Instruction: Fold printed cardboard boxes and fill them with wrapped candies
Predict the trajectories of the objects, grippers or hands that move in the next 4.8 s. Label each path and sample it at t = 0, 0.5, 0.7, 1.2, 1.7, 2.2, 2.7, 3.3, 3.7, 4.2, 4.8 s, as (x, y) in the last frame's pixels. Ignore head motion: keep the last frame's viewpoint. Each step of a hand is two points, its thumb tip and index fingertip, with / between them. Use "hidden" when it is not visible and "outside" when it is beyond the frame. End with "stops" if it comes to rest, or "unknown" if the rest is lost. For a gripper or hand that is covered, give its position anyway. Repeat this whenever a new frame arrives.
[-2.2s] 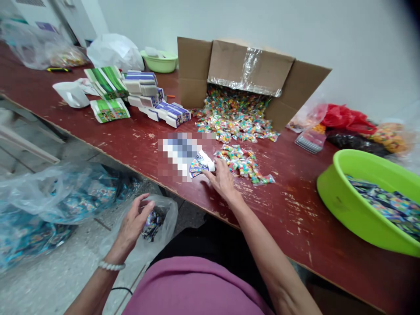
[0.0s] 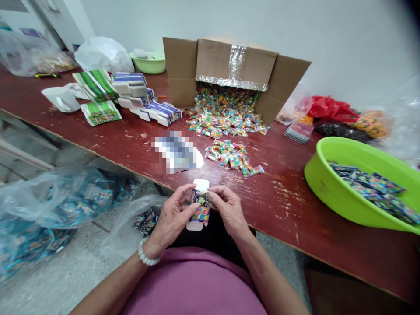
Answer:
purple printed candy box: (199, 207) (200, 216) (196, 217) (197, 215) (198, 215) (201, 214) (199, 212) (201, 228) (177, 218) (196, 203) (204, 216)
green wrapped candy: (258, 170) (258, 170) (258, 170) (258, 170) (258, 170) (258, 170) (258, 170) (255, 170) (264, 176) (210, 212) hidden
left hand: (202, 205)/(197, 188) (202, 205)/(195, 193) (200, 198)/(203, 199) (201, 196)/(207, 193) (203, 197)/(210, 192) (207, 197)/(211, 191) (205, 196)/(210, 191) (209, 216)/(210, 213) (186, 214)/(183, 212) (197, 201)/(190, 190) (213, 221)/(216, 207)
right hand: (208, 194)/(209, 194) (207, 197)/(207, 197) (206, 198)/(204, 199) (203, 198)/(204, 199) (208, 196)/(210, 200) (211, 199)/(209, 200) (209, 198)/(207, 203) (256, 168)/(256, 162) (262, 175)/(266, 176) (215, 214)/(217, 213) (222, 202)/(217, 199)

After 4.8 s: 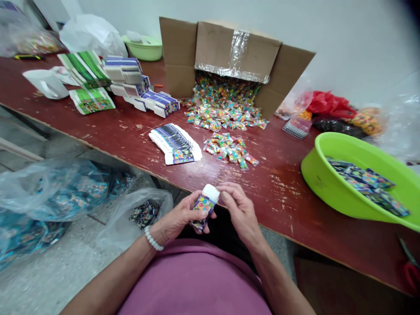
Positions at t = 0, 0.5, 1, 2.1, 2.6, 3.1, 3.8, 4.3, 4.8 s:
purple printed candy box: (203, 208) (201, 215) (202, 213) (198, 212) (171, 209) hidden hidden hidden hidden
purple printed candy box: (182, 155) (182, 155) hidden hidden hidden (180, 156) (190, 179) (195, 202) (198, 204)
left hand: (212, 213)/(215, 199) (206, 199)/(215, 204) (206, 192)/(216, 200) (198, 190)/(207, 197) (171, 193)/(176, 192) (171, 159)/(164, 162) (181, 194)/(181, 192) (207, 211)/(209, 211) (203, 204)/(210, 220)
right hand: (221, 194)/(216, 192) (208, 205)/(207, 195) (212, 200)/(211, 198) (193, 230)/(199, 195) (175, 215)/(179, 180) (195, 165)/(197, 156) (206, 170)/(208, 166) (203, 181)/(200, 178) (204, 194)/(209, 176)

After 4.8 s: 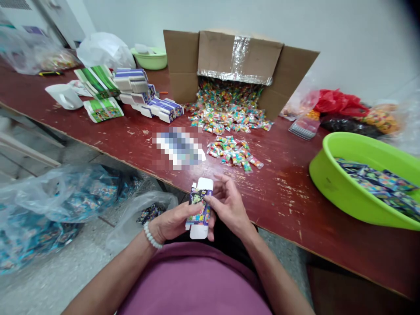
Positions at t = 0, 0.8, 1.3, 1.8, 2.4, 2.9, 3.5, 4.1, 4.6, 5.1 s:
purple printed candy box: (199, 208) (201, 211) (201, 202) (203, 200) (200, 212) (200, 213) (197, 216) (186, 229) (192, 209) (205, 209)
red-orange wrapped candy: (257, 163) (257, 163) (257, 163) (257, 163) (257, 163) (257, 163) (257, 163) (254, 160) (248, 179) (229, 196)
left hand: (205, 208)/(212, 224) (215, 227)/(214, 225) (214, 203)/(212, 205) (204, 199)/(200, 182) (204, 198)/(200, 187) (203, 188)/(214, 195) (202, 189)/(210, 190) (187, 227)/(184, 221) (198, 214)/(202, 205) (210, 218)/(217, 205)
right hand: (207, 197)/(211, 180) (206, 214)/(208, 210) (210, 194)/(210, 202) (211, 193)/(210, 184) (210, 193)/(209, 194) (206, 197)/(207, 198) (203, 205)/(199, 203) (256, 164)/(259, 164) (254, 177)/(253, 176) (233, 192)/(232, 190)

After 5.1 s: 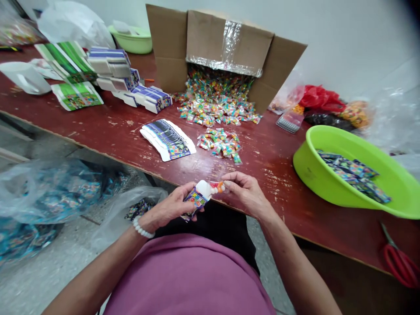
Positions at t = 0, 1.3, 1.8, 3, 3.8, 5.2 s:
purple printed candy box: (196, 200) (196, 195) (203, 201) (190, 208) hidden hidden
purple printed candy box: (178, 151) (178, 151) (178, 151) (178, 151) (179, 152) (179, 193)
left hand: (200, 209)/(207, 196) (210, 195)/(204, 186) (215, 213)/(213, 200) (190, 180)/(205, 186) (146, 189)/(148, 186) (184, 202)/(200, 196)
right hand: (223, 182)/(222, 181) (227, 184)/(226, 183) (226, 187)/(223, 186) (196, 193)/(196, 194) (193, 159)/(193, 157) (192, 173)/(192, 175)

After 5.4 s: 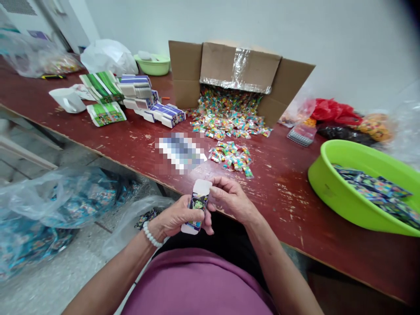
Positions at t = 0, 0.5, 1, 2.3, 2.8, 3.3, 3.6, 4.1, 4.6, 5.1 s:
purple printed candy box: (198, 207) (206, 201) (205, 209) (200, 215) (198, 230) (201, 220) (203, 213) (206, 216) (203, 221) (202, 219)
green wrapped candy: (248, 172) (248, 172) (248, 172) (248, 172) (248, 172) (247, 180) (229, 197) hidden hidden hidden
left hand: (209, 217)/(211, 212) (211, 202)/(204, 188) (206, 200)/(205, 192) (203, 191)/(212, 194) (203, 224)/(201, 219) unknown
right hand: (211, 189)/(207, 186) (212, 189)/(211, 190) (212, 191)/(213, 192) (207, 202)/(203, 205) (248, 173)/(252, 173) (253, 180)/(253, 180) (237, 196)/(234, 194) (222, 199)/(223, 194) (211, 204)/(208, 204) (205, 206)/(207, 205)

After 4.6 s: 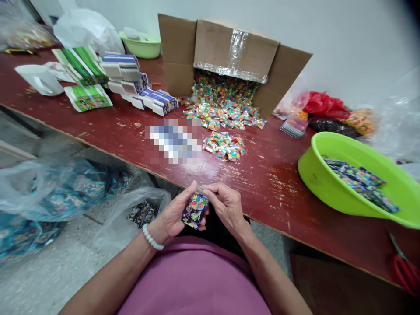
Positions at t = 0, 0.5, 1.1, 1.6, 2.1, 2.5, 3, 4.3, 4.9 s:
purple printed candy box: (196, 209) (195, 207) (171, 200) hidden hidden hidden hidden hidden hidden
purple printed candy box: hidden hidden hidden (182, 149) (187, 158) (192, 185) (191, 181) (196, 190) (201, 188)
purple printed candy box: hidden hidden hidden hidden hidden hidden (207, 186) (218, 186) (221, 184)
left hand: (199, 184)/(208, 198) (195, 181)/(208, 199) (173, 189)/(178, 184) (174, 162)/(168, 148) (173, 162)/(162, 149) (195, 181)/(201, 194) (195, 169)/(204, 180) (212, 195)/(208, 195) (203, 188)/(197, 169)
right hand: (204, 192)/(201, 192) (198, 194)/(200, 194) (190, 191)/(189, 187) (188, 151)/(199, 150) (203, 153)/(204, 156) (207, 169)/(210, 173) (227, 173)/(228, 175) (208, 184)/(211, 177) (210, 182)/(212, 173)

